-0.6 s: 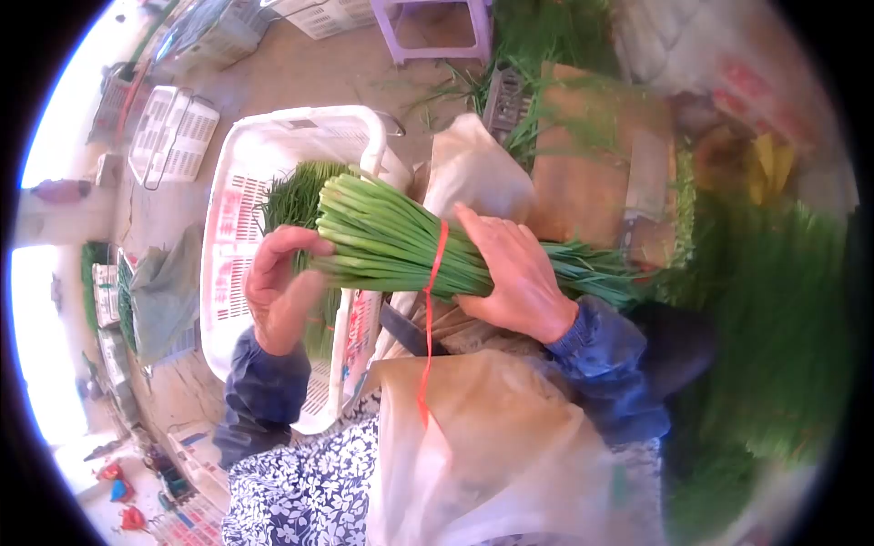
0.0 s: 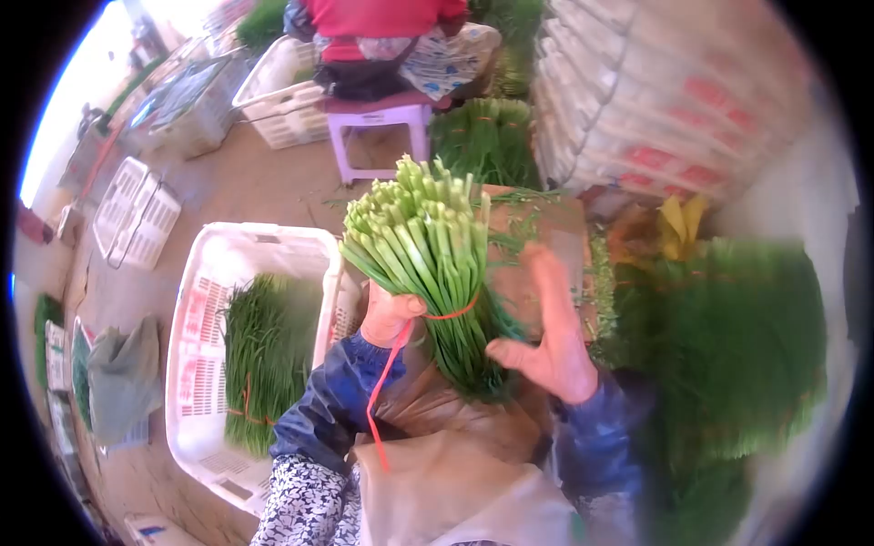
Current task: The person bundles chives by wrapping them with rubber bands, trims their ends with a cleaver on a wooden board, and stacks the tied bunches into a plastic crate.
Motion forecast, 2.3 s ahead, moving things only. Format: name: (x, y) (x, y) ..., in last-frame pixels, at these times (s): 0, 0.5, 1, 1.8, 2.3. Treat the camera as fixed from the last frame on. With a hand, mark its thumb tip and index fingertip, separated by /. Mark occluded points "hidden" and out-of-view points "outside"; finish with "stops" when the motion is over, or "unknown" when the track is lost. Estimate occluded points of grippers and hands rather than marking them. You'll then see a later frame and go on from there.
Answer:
chive bunch tied with red band: (444, 280) (541, 260) (469, 280) (481, 266) (437, 254)
steel cleaver: hidden hidden (568, 274) (544, 279) (517, 238)
left hand: (419, 301)/(419, 235) (515, 333)/(523, 184) (479, 290)/(493, 258) (500, 292)/(513, 246) (469, 299)/(506, 252)
right hand: (476, 357)/(518, 249) (523, 348)/(553, 211) (549, 319)/(562, 298) (543, 309)/(546, 317) (532, 274)/(532, 283)

